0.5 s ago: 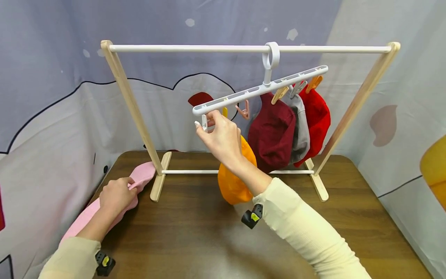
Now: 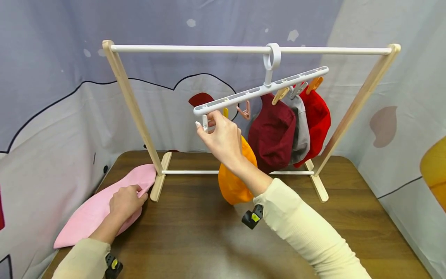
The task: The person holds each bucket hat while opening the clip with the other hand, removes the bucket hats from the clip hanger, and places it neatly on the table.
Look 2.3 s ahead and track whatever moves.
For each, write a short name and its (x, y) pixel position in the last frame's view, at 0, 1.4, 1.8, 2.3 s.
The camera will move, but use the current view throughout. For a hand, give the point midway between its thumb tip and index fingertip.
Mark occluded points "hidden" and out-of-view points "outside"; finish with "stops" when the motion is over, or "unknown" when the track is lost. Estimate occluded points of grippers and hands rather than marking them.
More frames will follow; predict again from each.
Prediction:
pink bucket hat: (101, 208) (105, 208) (109, 213) (109, 213)
left hand: (145, 192) (147, 201) (150, 203) (155, 196)

